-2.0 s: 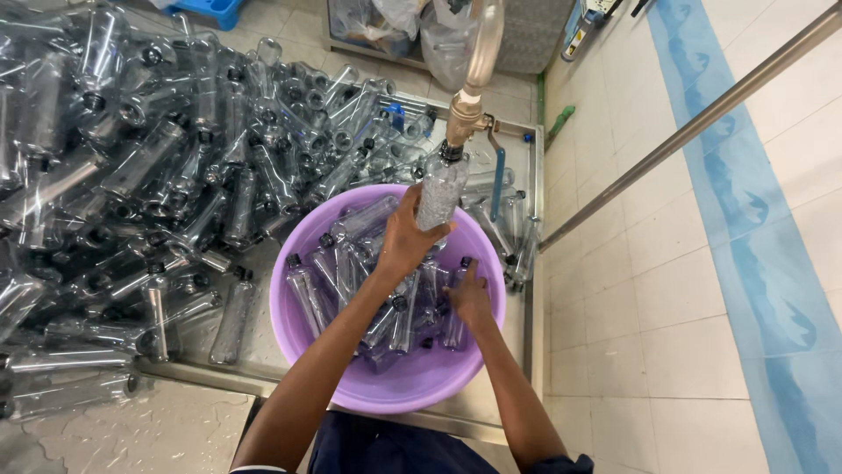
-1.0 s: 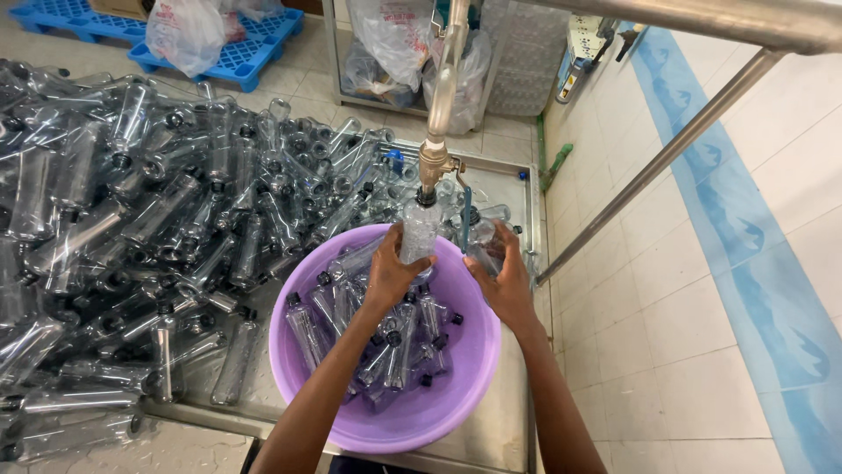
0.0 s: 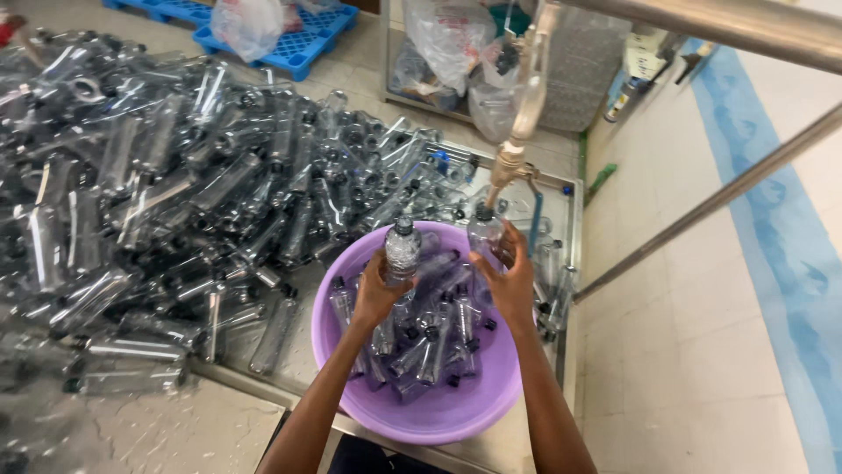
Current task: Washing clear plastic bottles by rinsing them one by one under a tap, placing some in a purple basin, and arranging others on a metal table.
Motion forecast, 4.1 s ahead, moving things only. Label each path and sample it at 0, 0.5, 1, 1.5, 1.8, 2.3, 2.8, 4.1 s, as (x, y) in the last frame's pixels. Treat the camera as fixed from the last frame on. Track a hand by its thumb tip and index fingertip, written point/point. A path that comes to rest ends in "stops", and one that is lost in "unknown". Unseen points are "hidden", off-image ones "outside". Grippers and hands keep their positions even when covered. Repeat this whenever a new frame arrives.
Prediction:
clear plastic bottle with black neck: (401, 253) (37, 420) outside outside stops
clear plastic bottle with black neck: hidden hidden hidden hidden hidden (433, 340) (433, 348) (550, 238)
left hand: (421, 291)/(401, 256) (174, 389)/(120, 394) outside outside (279, 317)/(227, 318) (495, 272)/(473, 226) (489, 263)/(465, 224) (484, 267)/(461, 228)
right hand: (472, 265)/(507, 230) (479, 237)/(516, 218) (500, 229)/(499, 225) (485, 242)/(524, 224) (477, 244)/(521, 223) (499, 243)/(519, 218) (426, 318)/(451, 309) (521, 258)/(549, 227)

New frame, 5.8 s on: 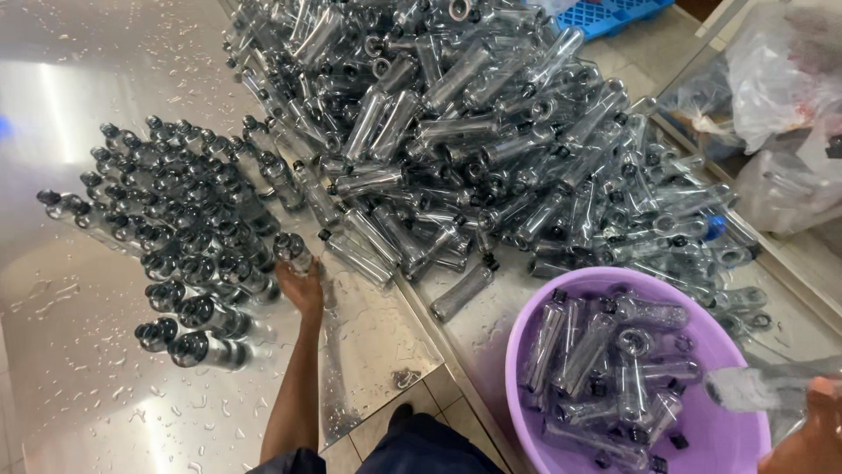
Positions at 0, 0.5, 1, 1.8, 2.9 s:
clear plastic bottle with black neck: (295, 255) (288, 218) hidden hidden hidden
clear plastic bottle with black neck: hidden (817, 379) outside outside outside
clear plastic bottle with black neck: hidden hidden (612, 415) (612, 415) outside
left hand: (319, 256)/(288, 257) (320, 219)/(257, 229) (778, 433)/(774, 333) (789, 401)/(777, 342) (795, 412)/(777, 351)

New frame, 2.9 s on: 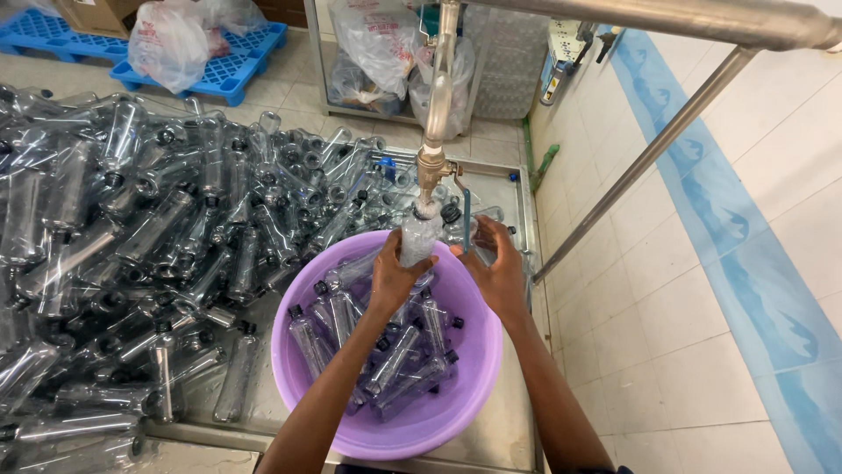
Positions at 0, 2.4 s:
clear plastic bottle with black neck: (420, 237) outside
left hand: (443, 266)/(415, 237) outside

